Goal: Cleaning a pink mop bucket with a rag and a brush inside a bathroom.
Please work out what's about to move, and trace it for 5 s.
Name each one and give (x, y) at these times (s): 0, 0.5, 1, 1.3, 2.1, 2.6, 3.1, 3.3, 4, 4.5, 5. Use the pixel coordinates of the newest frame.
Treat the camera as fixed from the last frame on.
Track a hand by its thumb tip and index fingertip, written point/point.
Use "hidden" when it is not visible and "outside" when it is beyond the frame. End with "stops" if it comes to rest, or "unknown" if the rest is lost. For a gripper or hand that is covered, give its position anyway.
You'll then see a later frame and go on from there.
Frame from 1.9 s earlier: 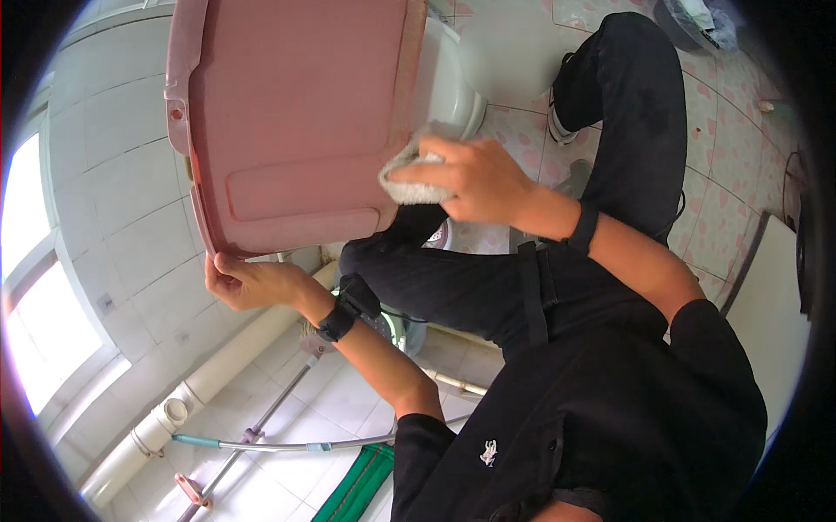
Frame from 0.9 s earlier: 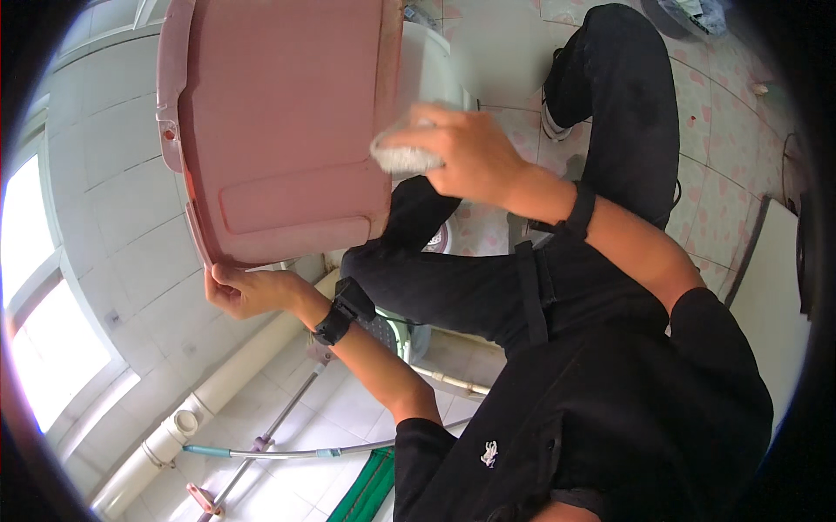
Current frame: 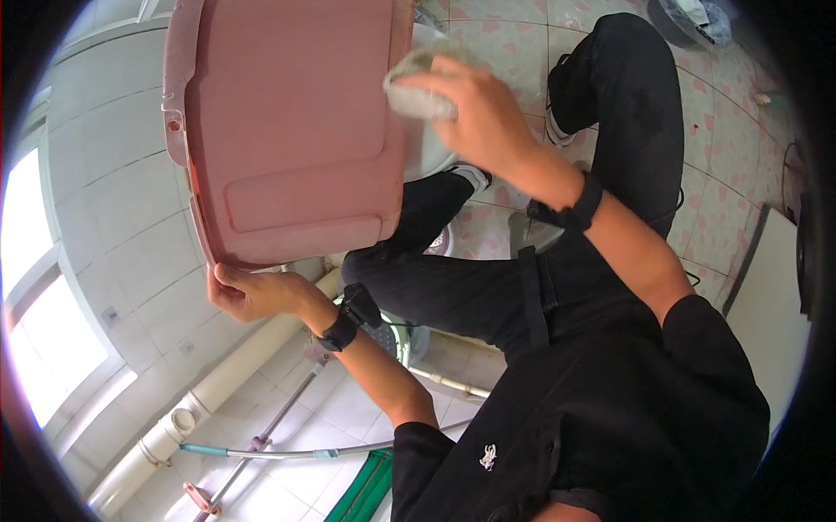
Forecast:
pink mop bucket: (290, 120) (292, 118) (288, 123) (298, 118) (292, 122) (302, 116) (308, 112) (302, 111) (274, 120) (286, 119) (276, 122)
off-white rag: (421, 89) (451, 76) (410, 116) (414, 169) (402, 207) (400, 154) (376, 118) (416, 134) (381, 85) (396, 150) (429, 109)
right hand: (448, 110)/(405, 80) (452, 74)/(423, 44) (442, 142)/(391, 107) (444, 179)/(397, 156) (434, 223)/(376, 205) (426, 178)/(362, 150) (409, 135)/(351, 110) (432, 170)/(375, 153) (396, 115)/(363, 80) (410, 202)/(362, 183) (437, 119)/(419, 89)

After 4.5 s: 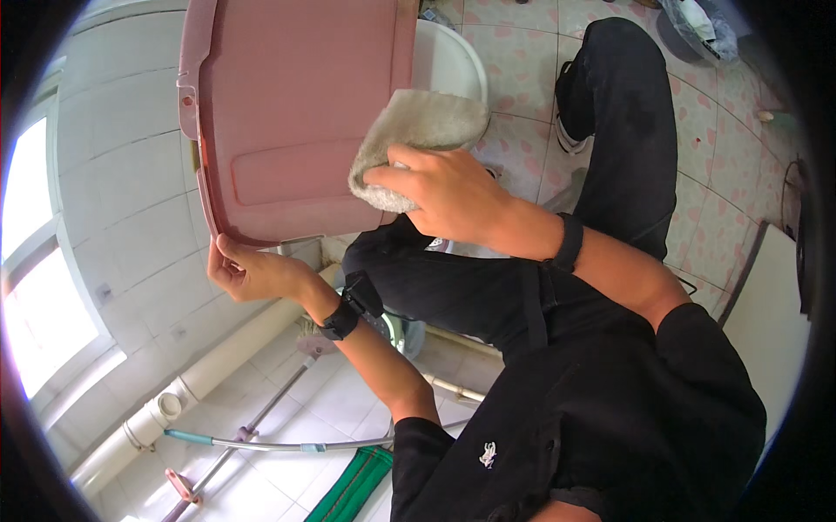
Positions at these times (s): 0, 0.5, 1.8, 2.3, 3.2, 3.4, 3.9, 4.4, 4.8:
pink mop bucket: (300, 104) (290, 107) (279, 120) (287, 114) (287, 115) (285, 119) (287, 112) stops
off-white rag: (408, 141) (442, 104) (405, 118) (435, 179) (418, 162) (402, 139) (421, 165) (438, 175) (403, 128)
left hand: (216, 240)/(222, 237) (212, 239)/(221, 237) (214, 241)/(222, 241) (211, 234)/(217, 234) (213, 230)/(221, 231) (216, 233)/(225, 233) (210, 222)/(217, 223) (219, 225)/(225, 226) (218, 225)/(226, 225)
right hand: (418, 192)/(372, 171) (449, 114)/(433, 85) (432, 154)/(375, 133) (449, 213)/(400, 192) (446, 176)/(394, 151) (425, 158)/(376, 135) (439, 194)/(393, 176) (466, 168)/(411, 144) (423, 157)/(370, 142)

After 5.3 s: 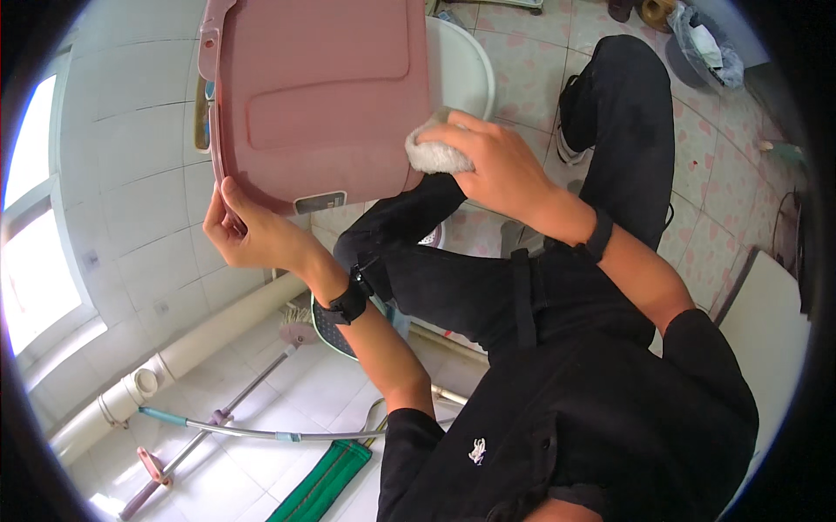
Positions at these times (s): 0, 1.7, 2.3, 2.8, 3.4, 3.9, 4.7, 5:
off-white rag: (436, 146) (411, 90) (385, 93) (450, 79) (369, 97) (462, 104) (404, 73) (355, 69)
left hand: (224, 179)/(228, 186) (261, 173)/(245, 167) (269, 174)/(257, 164) (277, 170)/(254, 156) (265, 179)/(258, 170) (259, 178)/(254, 170) (261, 174)/(254, 167) (257, 162)/(254, 145)
right hand: (463, 162)/(426, 137) (430, 108)/(397, 74) (382, 140)/(332, 115) (467, 93)/(443, 58) (348, 153)/(314, 135) (478, 126)/(454, 93) (412, 82)/(393, 58) (304, 104)/(282, 81)

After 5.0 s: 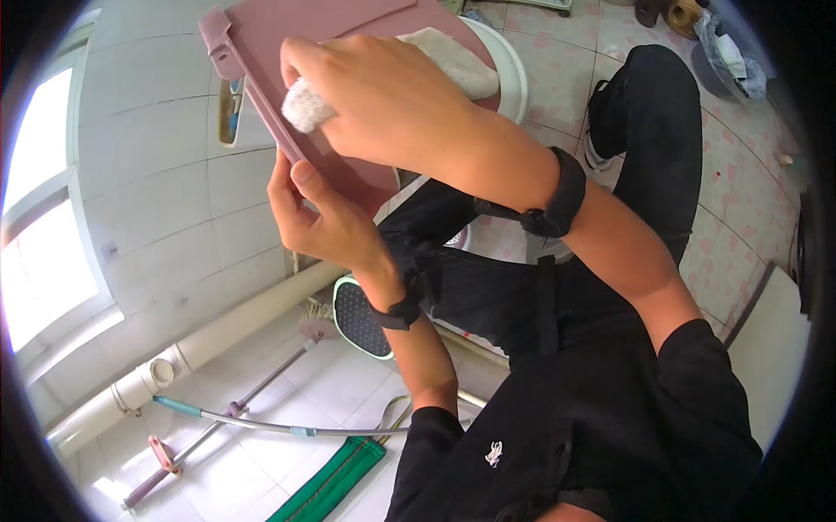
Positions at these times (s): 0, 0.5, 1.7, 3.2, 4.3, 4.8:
pink mop bucket: (355, 81) (358, 77) (359, 72) (363, 69) (374, 65) (370, 62)
off-white rag: (392, 72) (398, 97) (484, 60) (425, 68) (468, 125) (456, 17)
left hand: (290, 163)/(285, 144) (269, 168)/(289, 134) (306, 125)/(309, 126) (312, 107)/(325, 111) (314, 127)/(342, 130) (332, 130)/(358, 129)
right hand: (339, 105)/(316, 81) (368, 180)/(353, 169) (486, 73)/(522, 20) (456, 143)/(401, 113) (477, 165)/(450, 153) (473, 73)/(432, 36)

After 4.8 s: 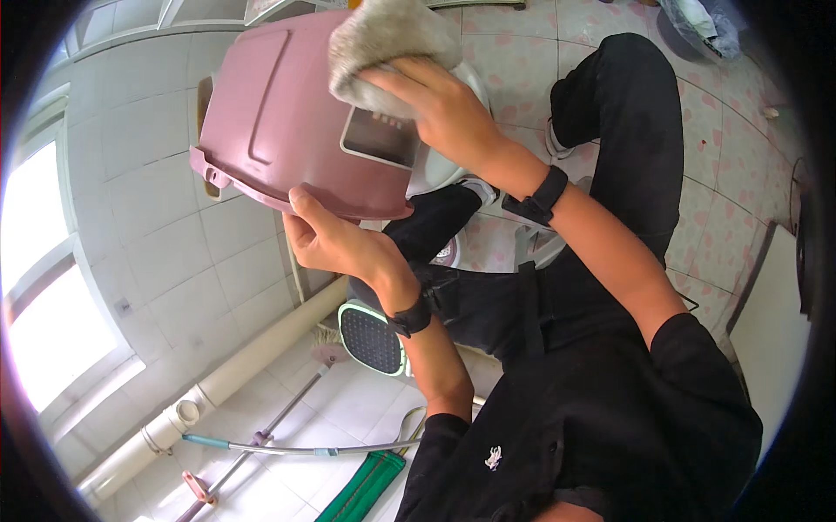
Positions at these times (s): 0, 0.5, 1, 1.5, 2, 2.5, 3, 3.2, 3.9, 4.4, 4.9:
pink mop bucket: (313, 117) (315, 116) (305, 143) (303, 134) (343, 106) (359, 113) (381, 124) (369, 121) (349, 103) (347, 95) (292, 104)
off-white rag: (389, 50) (448, 115) (468, 92) (483, 85) (488, 81) (509, 74) (536, 65) (520, 71) (501, 91) (462, 10) (402, 68)
white-handled brush with blue head: hidden hidden hidden hidden hidden hidden hidden (419, 58) (401, 102) hidden hidden
left hand: (290, 192)/(316, 183) (276, 196)/(306, 187) (277, 246)/(299, 246) (259, 261)/(259, 253) (258, 248)/(252, 243) (258, 264)/(246, 259) (290, 304)/(274, 283) (306, 283)/(284, 268) (405, 166)/(382, 148) (336, 140)/(299, 118) (285, 103)/(243, 81)
right hand: (418, 101)/(367, 77) (471, 155)/(447, 141) (487, 129)/(473, 104) (493, 82)/(491, 61) (495, 81)/(494, 58) (507, 69)/(506, 48) (529, 94)/(521, 63) (522, 94)/(513, 65) (504, 84)/(498, 71) (459, 42)/(452, 2) (441, 120)/(397, 106)

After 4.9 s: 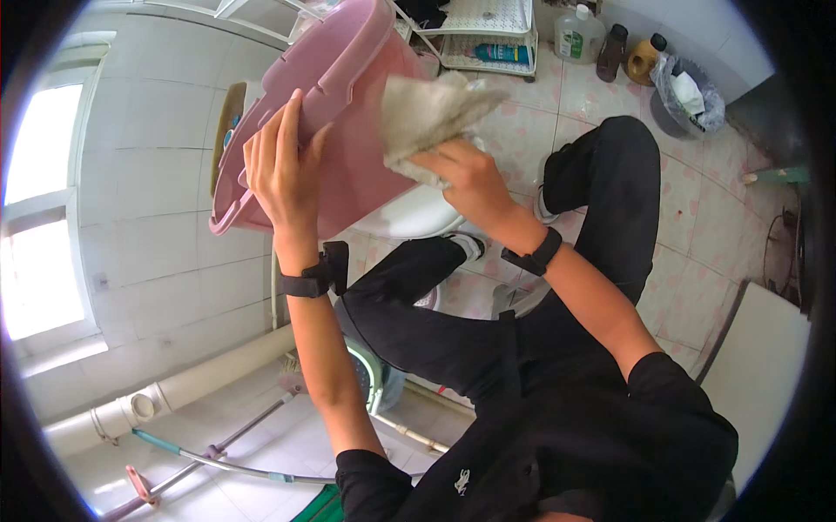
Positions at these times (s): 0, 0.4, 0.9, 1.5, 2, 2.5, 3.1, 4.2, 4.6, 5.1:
pink mop bucket: (333, 128) (333, 147) (334, 165) (332, 157) (329, 157) (326, 150) (327, 153) (324, 160) (325, 155) (327, 151)
off-white rag: (428, 120) (497, 100) (422, 85) (476, 176) (421, 91) (515, 177) (487, 146) (485, 116) (483, 123) (457, 169)
left hand: (324, 125)/(298, 93) (277, 125)/(244, 100) (337, 89)/(308, 53) (330, 68)/(301, 40) (330, 67)/(297, 44) (319, 62)/(290, 36) (311, 60)/(280, 43) (299, 68)/(260, 53) (305, 68)/(270, 42) (301, 67)/(274, 43)
right hand: (451, 172)/(418, 152) (505, 137)/(497, 86) (459, 151)/(395, 123) (510, 226)/(476, 201) (460, 153)/(409, 129) (545, 194)/(513, 156) (499, 198)/(470, 157) (502, 139)/(477, 101) (495, 153)/(472, 113) (440, 214)/(431, 174)

